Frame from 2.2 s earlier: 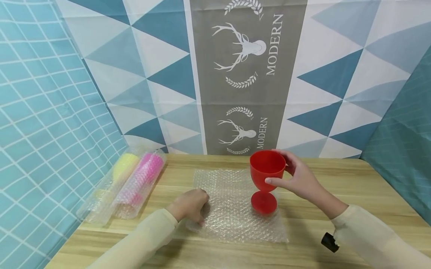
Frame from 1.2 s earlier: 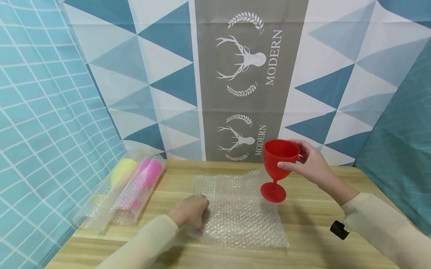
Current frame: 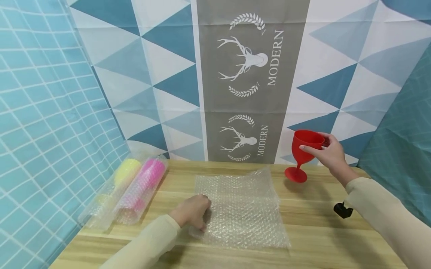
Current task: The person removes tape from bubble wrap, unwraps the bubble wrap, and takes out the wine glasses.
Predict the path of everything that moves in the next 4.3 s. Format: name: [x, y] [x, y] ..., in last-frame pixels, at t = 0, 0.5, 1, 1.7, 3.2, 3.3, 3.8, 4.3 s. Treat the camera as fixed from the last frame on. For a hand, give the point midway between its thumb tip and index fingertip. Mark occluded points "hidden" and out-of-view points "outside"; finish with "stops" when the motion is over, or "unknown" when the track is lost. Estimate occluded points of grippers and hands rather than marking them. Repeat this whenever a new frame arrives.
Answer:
left hand: [201, 226] [201, 226] [201, 227] [202, 226] [193, 198] [188, 191] [146, 179] [130, 188]
right hand: [310, 140] [307, 140] [306, 143] [305, 144] [308, 150] [306, 152] [288, 169] [279, 194]

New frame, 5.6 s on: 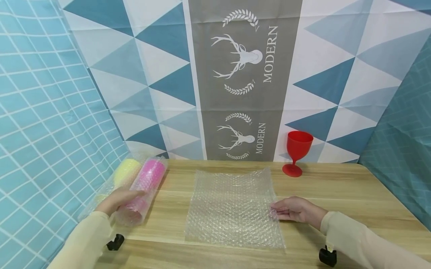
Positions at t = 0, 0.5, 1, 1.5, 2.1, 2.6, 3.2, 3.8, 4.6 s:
pink plastic wine glass: [147, 185] [149, 188] [158, 188] [170, 188] [194, 186] [208, 193] [212, 191] [215, 192] [218, 192]
clear bubble wrap sheet: [143, 193] [145, 196] [155, 197] [167, 198] [192, 195] [207, 203] [211, 201] [215, 202] [218, 202]
right hand: [268, 210] [267, 211] [267, 212] [266, 212] [266, 212] [267, 211] [267, 207] [271, 202] [270, 183]

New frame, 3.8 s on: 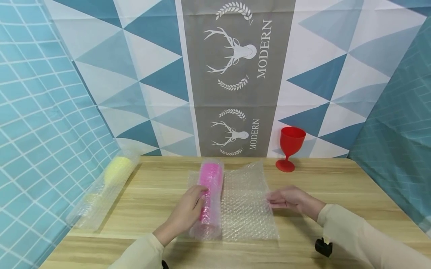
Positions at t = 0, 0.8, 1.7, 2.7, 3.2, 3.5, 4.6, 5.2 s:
pink plastic wine glass: [210, 190] [213, 189] [213, 190] [213, 189] [214, 190] [213, 190] [212, 189] [219, 191]
clear bubble wrap sheet: [209, 200] [213, 200] [213, 200] [214, 200] [214, 200] [213, 200] [213, 199] [221, 201]
left hand: [202, 194] [209, 197] [213, 198] [213, 198] [213, 198] [204, 191] [207, 200] [215, 202]
right hand: [265, 198] [264, 180] [224, 179] [214, 179] [216, 181] [215, 181] [215, 181] [222, 181]

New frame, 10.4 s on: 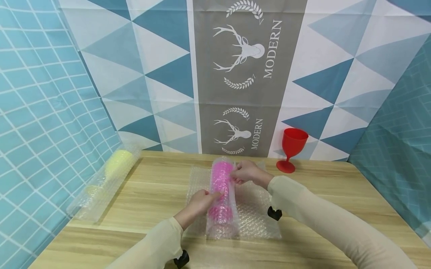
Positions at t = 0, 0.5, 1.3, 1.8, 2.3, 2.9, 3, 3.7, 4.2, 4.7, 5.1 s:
clear bubble wrap sheet: [222, 199] [223, 199] [224, 199] [225, 197] [227, 198] [227, 198] [227, 199] [230, 199] [233, 199] stops
right hand: [227, 178] [229, 178] [231, 175] [235, 172] [237, 174] [240, 175] [240, 175] [248, 180] [254, 182] [238, 189] [243, 193]

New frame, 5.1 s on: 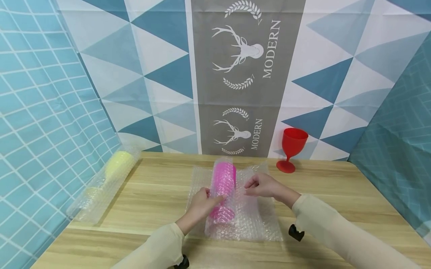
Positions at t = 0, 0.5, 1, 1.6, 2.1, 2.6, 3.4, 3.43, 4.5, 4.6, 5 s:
pink plastic wine glass: [224, 188] [225, 188] [226, 187] [225, 186] [222, 184] [217, 185] [210, 186] [210, 186] [217, 186] stops
clear bubble wrap sheet: [234, 200] [236, 201] [237, 201] [237, 201] [236, 201] [235, 202] [231, 201] [231, 201] [226, 202] stops
left hand: [214, 198] [215, 197] [215, 193] [223, 192] [218, 204] [206, 203] [197, 201] [197, 201] [185, 197] [184, 198] [179, 201]
right hand: [243, 194] [248, 205] [248, 211] stops

